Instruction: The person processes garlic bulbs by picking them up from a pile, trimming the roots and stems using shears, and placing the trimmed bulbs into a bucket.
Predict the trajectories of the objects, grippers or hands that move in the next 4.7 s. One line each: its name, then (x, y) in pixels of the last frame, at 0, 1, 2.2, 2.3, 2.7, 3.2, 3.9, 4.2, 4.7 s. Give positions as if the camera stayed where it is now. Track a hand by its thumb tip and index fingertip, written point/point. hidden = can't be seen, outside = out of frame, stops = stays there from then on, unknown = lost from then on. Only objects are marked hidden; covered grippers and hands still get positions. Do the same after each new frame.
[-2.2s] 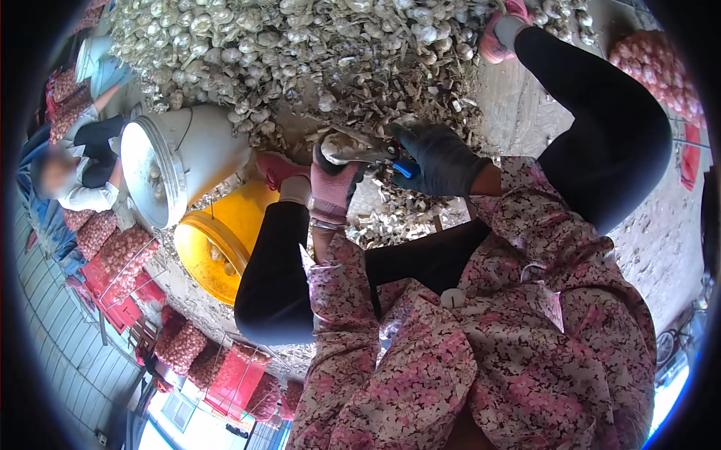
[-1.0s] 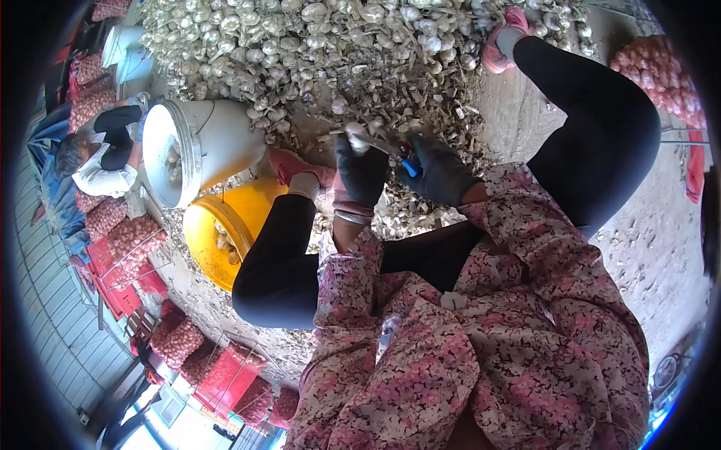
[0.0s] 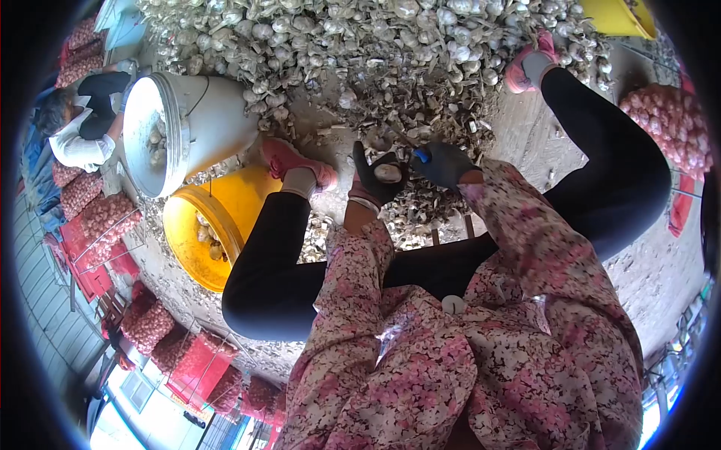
blue and red handled shears: (415, 151) (435, 150) (420, 170) (421, 169) (436, 145) (428, 140) (419, 141) (426, 156) (421, 165)
white garlic bulb: (388, 173) hidden hidden hidden (327, 170) hidden hidden hidden hidden
white garlic bulb: hidden (361, 135) (376, 160) (375, 160) (298, 150) (308, 148) stops
garlic bulb: hidden hidden hidden hidden hidden hidden (367, 122) (380, 139) (381, 145)
left hand: (356, 141)/(388, 150) (368, 142)/(368, 132) (398, 174)/(378, 149) (395, 174)/(377, 149) (310, 160)/(302, 139) (336, 101)/(326, 98) (386, 134)/(360, 100) (394, 149)/(365, 111) (400, 155)/(379, 130)
right hand: (414, 162)/(428, 161) (429, 170)/(439, 146) (444, 182)/(436, 156) (443, 182)/(436, 156) (434, 161)/(444, 152) (423, 154)/(431, 147) (430, 153)/(438, 118) (436, 177)/(442, 139) (428, 175)/(436, 145)

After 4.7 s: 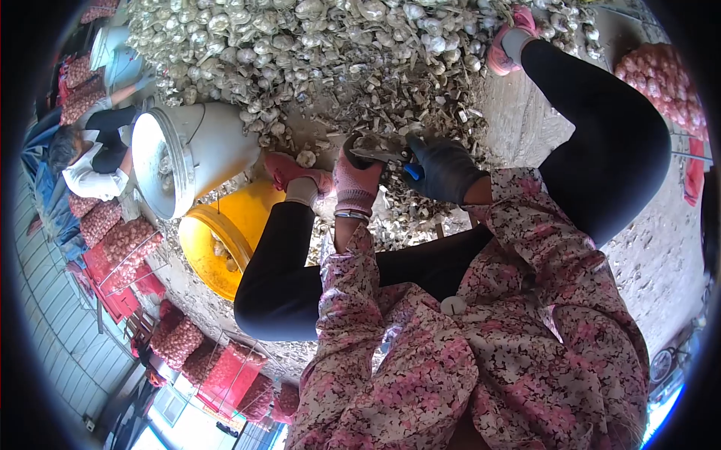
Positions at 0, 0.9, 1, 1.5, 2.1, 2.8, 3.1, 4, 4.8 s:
blue and red handled shears: (403, 162) (404, 165) (405, 165) (398, 142) (384, 143) (393, 134) (378, 134) (392, 159) (403, 119)
white garlic bulb: (305, 159) (305, 159) (305, 159) (305, 159) (178, 155) hidden hidden hidden hidden
garlic bulb: hidden hidden hidden hidden hidden hidden (302, 107) (351, 150) (318, 149)
left hand: (383, 155)/(361, 134) (342, 159)/(356, 149) (340, 157)/(353, 145) (288, 148)/(294, 153) (191, 152)/(172, 147) (260, 102)/(246, 109) (284, 111)/(297, 103) (368, 158)/(346, 141) (300, 147)/(309, 139)
right hand: (411, 172)/(415, 140) (397, 184)/(403, 160) (398, 182)/(405, 165) (388, 159)/(397, 162) (373, 158)/(383, 161) (379, 147)/(387, 150) (374, 150)/(383, 119) (404, 174)/(402, 132) (387, 141)/(389, 145)

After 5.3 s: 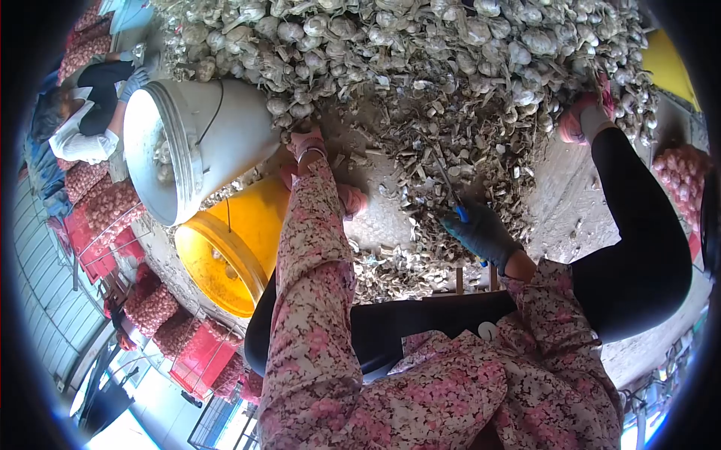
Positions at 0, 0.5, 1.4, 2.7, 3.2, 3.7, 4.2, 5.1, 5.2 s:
blue and red handled shears: (454, 199) (464, 195) (463, 225) (458, 197) (456, 197) (463, 212) (468, 231) (466, 239) (465, 229)
garlic bulb: hidden (398, 150) (434, 198) hidden hidden hidden hidden hidden hidden
garlic bulb: hidden hidden hidden (277, 107) (291, 105) (408, 174) (434, 210) (435, 217) (430, 216)
left hand: (321, 124)/(296, 130) (402, 167)/(398, 146) (439, 215)/(422, 185) (286, 143)/(266, 125) (302, 107)/(279, 110) (423, 189)/(400, 155) (447, 224)/(432, 195) (431, 219)/(457, 222) (432, 220)/(446, 214)
right hand: (444, 220)/(453, 210) (464, 210)/(482, 180) (463, 242)/(475, 223) (443, 214)/(451, 215) (445, 215)/(453, 212) (465, 227)/(491, 184) (472, 247)/(483, 215) (460, 257)/(467, 233) (459, 243)/(466, 231)

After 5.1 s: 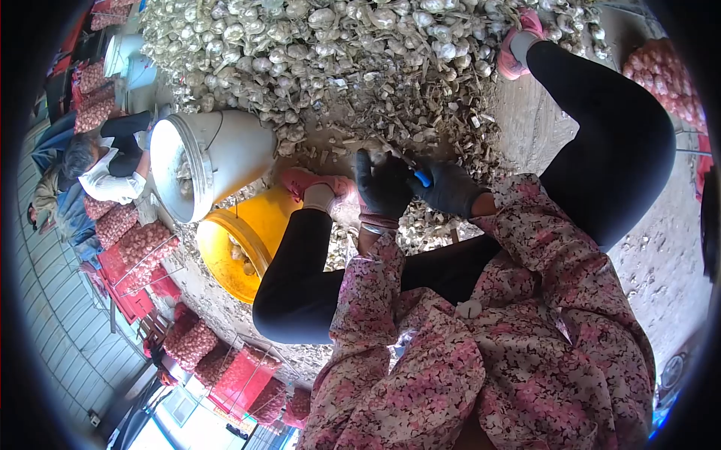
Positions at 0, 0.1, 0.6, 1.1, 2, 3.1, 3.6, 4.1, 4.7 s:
blue and red handled shears: (413, 170) (416, 166) (407, 147) (406, 150) (414, 161) (412, 173) (435, 146) (411, 147) (403, 143)
garlic bulb: hidden hidden hidden (320, 145) (390, 177) hidden (361, 155) (174, 179) hidden
garlic bulb: hidden hidden hidden (303, 128) (376, 158) (376, 163) hidden hidden hidden
left hand: (371, 156)/(402, 158) (377, 160)/(395, 157) (291, 134)/(291, 133) (305, 128)/(301, 130) (368, 157)/(382, 145) (397, 167)/(364, 151) (372, 164)/(346, 143) (280, 162)/(273, 158) (298, 130)/(311, 127)
right hand: (410, 185)/(417, 167) (412, 177)/(421, 170) (397, 162)/(408, 166) (395, 160)/(404, 147) (420, 171)/(426, 143) (419, 190)/(422, 150) (438, 161)/(447, 156) (408, 163)/(416, 154) (396, 152)/(402, 136)

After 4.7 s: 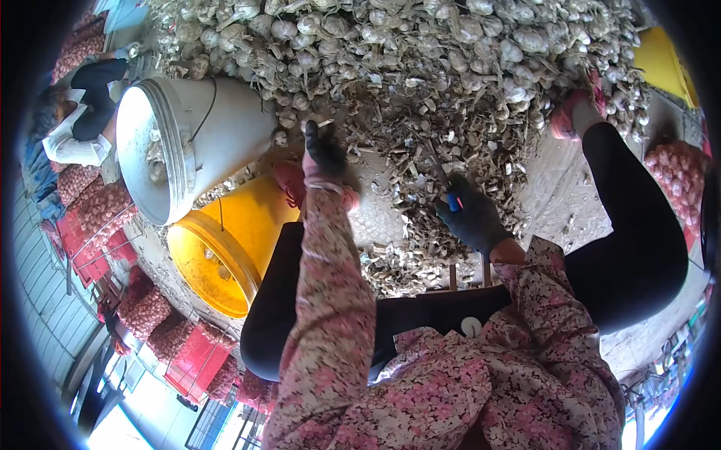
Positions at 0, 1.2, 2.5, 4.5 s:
blue and red handled shears: (448, 191) (457, 218) (451, 191) (477, 227)
garlic bulb: (324, 133) (413, 188) hidden hidden
left hand: (311, 126)/(327, 124) (430, 204)/(407, 175) (310, 110)/(288, 98) (428, 214)/(420, 189)
right hand: (440, 202)/(448, 181) (459, 236)/(473, 192) (440, 205)/(448, 214) (473, 246)/(484, 227)

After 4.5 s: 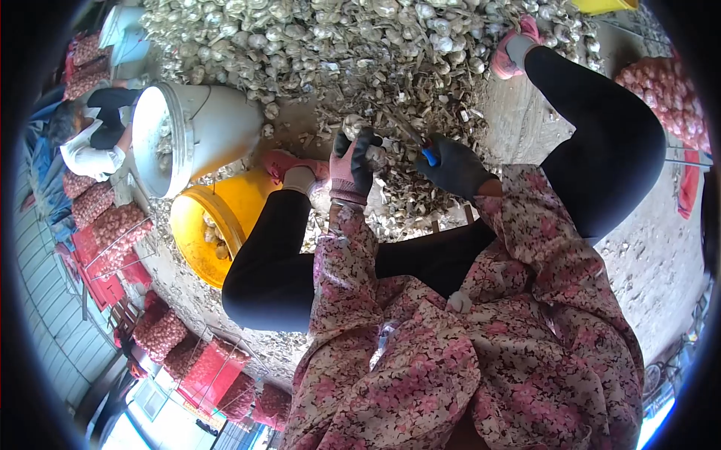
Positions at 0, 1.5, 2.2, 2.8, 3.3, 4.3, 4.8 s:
blue and red handled shears: (421, 145) (424, 158) (410, 152) (395, 138) (390, 121) (416, 148) (424, 144)
garlic bulb: (375, 157) (368, 158) (353, 163) hidden hidden hidden hidden
garlic bulb: hidden hidden hidden hidden (300, 92) (374, 135) (372, 136)
left hand: (372, 140)/(361, 121) (350, 144)/(362, 130) (325, 145)/(339, 142) (270, 110)/(252, 111) (295, 101)/(302, 93) (388, 149)/(369, 124) (389, 148)/(371, 122)
right hand: (421, 161)/(431, 147) (423, 177)/(432, 152) (405, 163)/(415, 160) (386, 152)/(397, 156) (383, 132)/(394, 119) (426, 164)/(429, 139) (429, 157)/(434, 143)

